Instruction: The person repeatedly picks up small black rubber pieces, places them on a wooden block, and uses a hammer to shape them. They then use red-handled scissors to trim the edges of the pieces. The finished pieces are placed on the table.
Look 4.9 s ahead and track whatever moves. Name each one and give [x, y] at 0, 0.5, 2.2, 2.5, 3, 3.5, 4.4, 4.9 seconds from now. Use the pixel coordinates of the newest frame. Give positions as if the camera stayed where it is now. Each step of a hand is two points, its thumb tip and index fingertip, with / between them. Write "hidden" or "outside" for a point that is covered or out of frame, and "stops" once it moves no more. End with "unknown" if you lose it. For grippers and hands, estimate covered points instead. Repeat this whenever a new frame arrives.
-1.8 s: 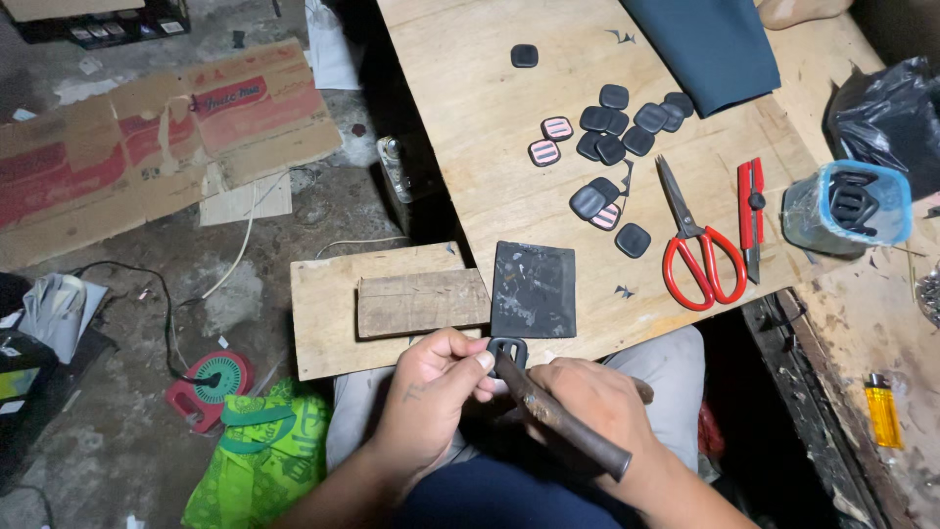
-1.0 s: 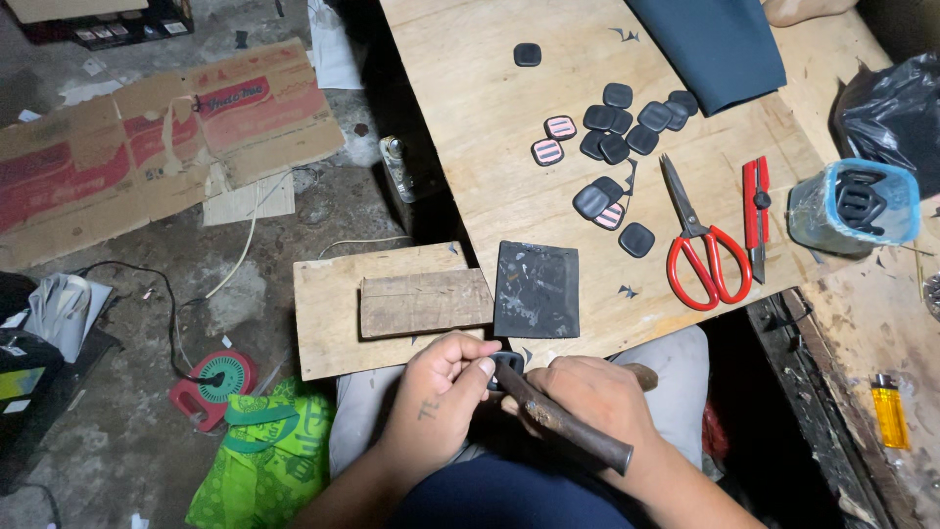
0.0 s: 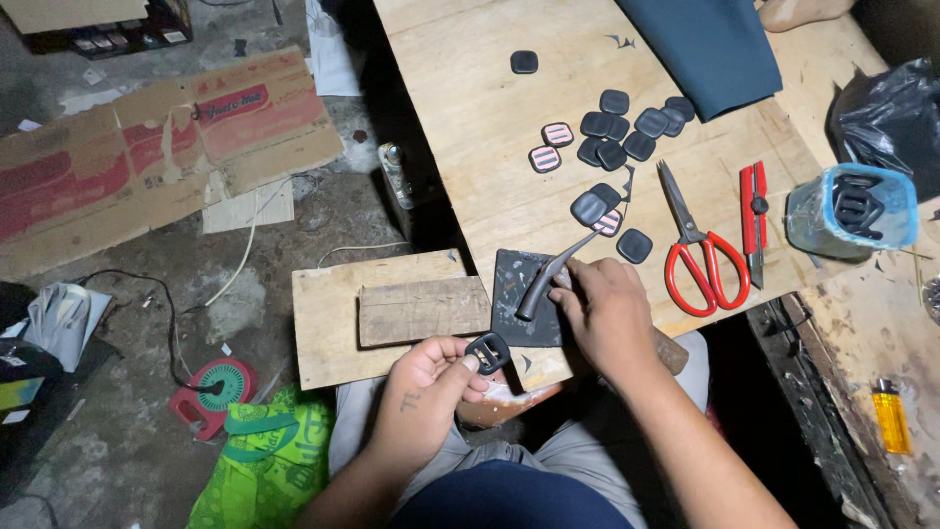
wooden-handled hammer: [566, 281] [606, 304] stops
red-handled scissors: [695, 245] [695, 245] [695, 245] [695, 245] [695, 245] [695, 245] [681, 256] [540, 405]
black rounded-square buckle piece: [488, 353] [549, 319] hidden hidden hidden hidden hidden hidden
black buckle piece with striped back: [543, 159] [543, 159] [543, 159] [543, 159] [557, 165] [534, 303] [459, 331] [461, 321]
left hand: [470, 362]/[479, 356] [474, 323]/[469, 300] [447, 283]/[435, 288] [448, 282]/[437, 287] [450, 282]/[438, 289] [473, 284]/[478, 277] [457, 339]/[452, 311] [445, 321]/[452, 303]
right hand: [554, 293]/[569, 263] [571, 329]/[567, 319] outside [526, 203]/[544, 181] [573, 158]/[566, 168] [556, 292]/[545, 303] [669, 306]/[680, 276] [555, 419]/[521, 420]

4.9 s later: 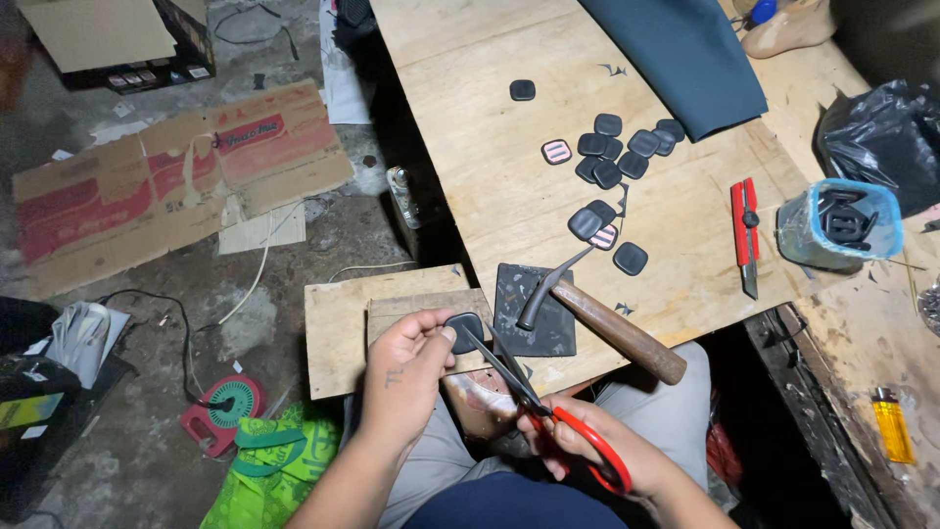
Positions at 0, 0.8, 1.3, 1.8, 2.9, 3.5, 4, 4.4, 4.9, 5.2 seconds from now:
red-handled scissors: [540, 411] [533, 418] stops
left hand: [449, 332]/[455, 315] [447, 333]/[453, 323] [447, 339]/[453, 329] [450, 340]/[456, 331] [447, 337]/[449, 328] [449, 341]/[452, 332] [449, 341]/[452, 335] [436, 329]/[443, 315] [441, 337]/[460, 330] [442, 338]/[460, 332]
right hand: [557, 428]/[524, 431] [534, 432]/[521, 439] [530, 443]/[527, 446] [530, 444]/[524, 445] [528, 449]/[525, 449] [531, 447]/[522, 444] [529, 448]/[523, 447] [534, 445]/[527, 447] stops

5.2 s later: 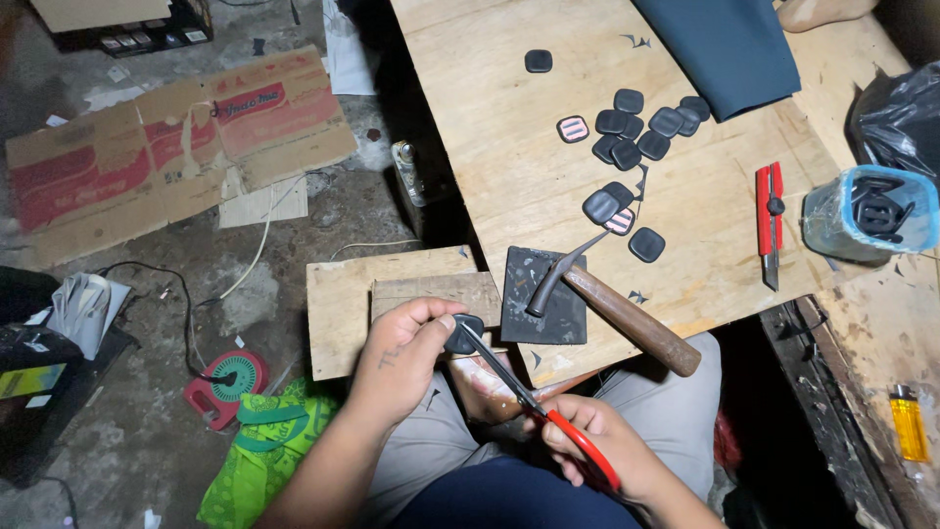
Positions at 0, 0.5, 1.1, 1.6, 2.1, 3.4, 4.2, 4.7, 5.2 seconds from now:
right hand: [545, 428]/[532, 431] [545, 431]/[552, 440] [536, 439]/[544, 430] [546, 434]/[538, 408] [539, 430]/[534, 413] [532, 431]/[532, 410] [527, 438]/[531, 427] [536, 432]/[525, 426] [536, 423]/[521, 429]

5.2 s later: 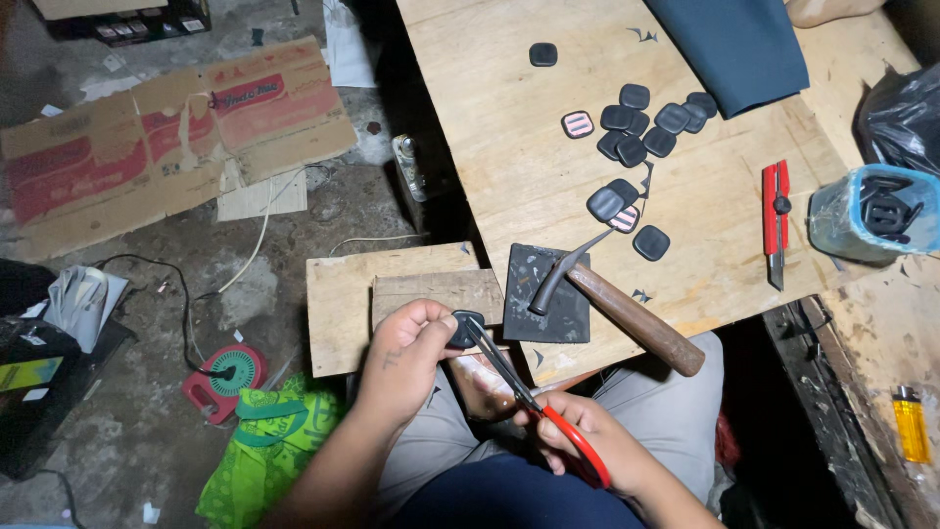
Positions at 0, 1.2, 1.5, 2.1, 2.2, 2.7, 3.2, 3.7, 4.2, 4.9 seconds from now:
left hand: [449, 320]/[460, 329] [450, 323]/[456, 327] [448, 323]/[455, 326] [448, 319]/[455, 309] [440, 308]/[453, 315] [445, 308]/[452, 318] [445, 319]/[455, 324] [439, 326]/[459, 308] [441, 326]/[457, 318] [442, 330]/[455, 319]
right hand: [537, 421]/[521, 426] [534, 433]/[531, 430] [533, 431]/[536, 433] [531, 435]/[528, 420] [529, 435]/[530, 419] [536, 433]/[548, 398] [532, 435]/[543, 401] [533, 437]/[543, 402] [531, 437]/[536, 425] [529, 435]/[536, 430]

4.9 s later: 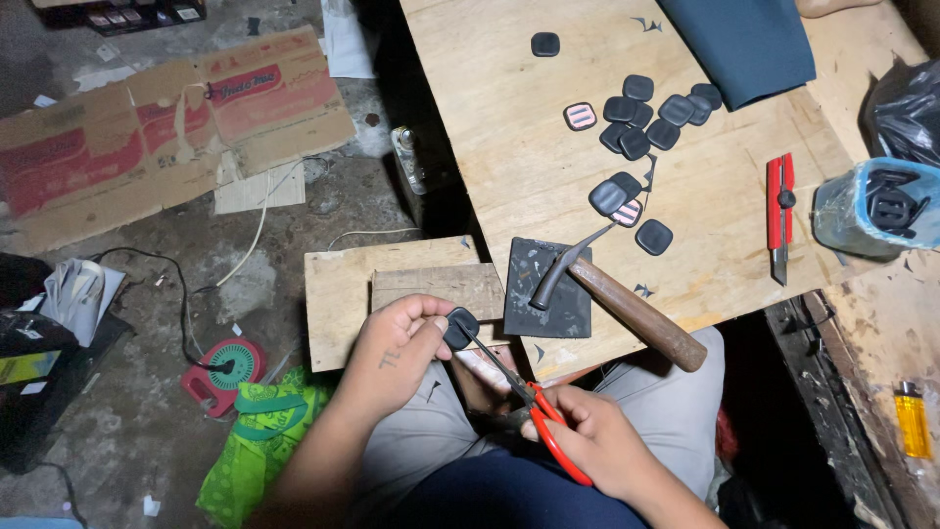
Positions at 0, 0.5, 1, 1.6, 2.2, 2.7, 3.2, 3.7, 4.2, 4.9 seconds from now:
wooden-handled hammer: [613, 297] [613, 297] [613, 297] [613, 297] [613, 297] [613, 297] [612, 294] [562, 424] [569, 429] [571, 430]
red-handled scissors: [532, 398] [532, 395] [536, 390] [535, 394] [664, 267] [690, 238] [697, 245] stops
black buckle piece with striped back: [460, 328] [463, 327] [466, 314] [468, 315] [445, 311] [464, 325] [483, 327] [502, 330] [508, 348] [513, 364]
left hand: [442, 324]/[455, 313] [447, 326]/[457, 312] [452, 321]/[451, 315] [453, 323]/[455, 317] [438, 319]/[438, 295] [448, 325]/[461, 313] [468, 328]/[474, 318] [490, 342]/[488, 341] [498, 363]/[502, 356] [500, 369]/[504, 369]
right hand: [530, 430]/[536, 424] [540, 426]/[542, 398] [535, 425]/[556, 399] [536, 427]/[537, 415] [665, 309]/[700, 286] [680, 268]/[702, 252] [619, 326]/[626, 297] [534, 409]/[543, 382] [533, 419]/[554, 403] [537, 421]/[556, 402]

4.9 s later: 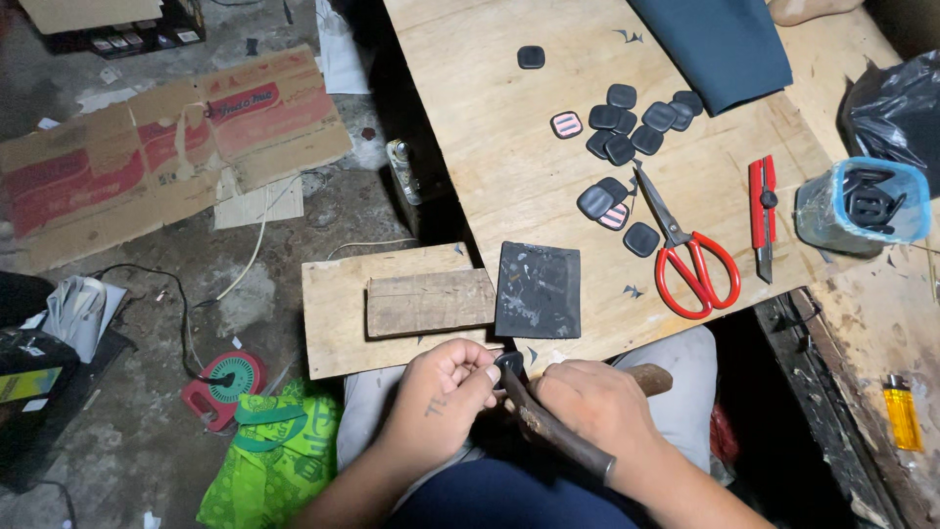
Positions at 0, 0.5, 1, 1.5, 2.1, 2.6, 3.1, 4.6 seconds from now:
wooden-handled hammer: [561, 428] [574, 435] [573, 428] [573, 430] [563, 396] [557, 435] [584, 430] [544, 329]
black buckle piece with striped back: [508, 367] [512, 390] [502, 344] [490, 355] [517, 387] [504, 354] [516, 383] [434, 302]
left hand: [496, 373]/[499, 373] [492, 388]/[496, 387] [490, 352]/[489, 350] [474, 361]/[474, 355] [507, 379]/[514, 364] [489, 358]/[488, 352] [497, 380]/[504, 376] [421, 325]/[428, 306]
right hand: [531, 422]/[549, 403] [524, 427]/[557, 420] [523, 414]/[564, 408] [522, 404]/[561, 404] [545, 402]/[549, 381] [516, 424]/[537, 407] [531, 429]/[557, 421] [541, 365]/[551, 318]

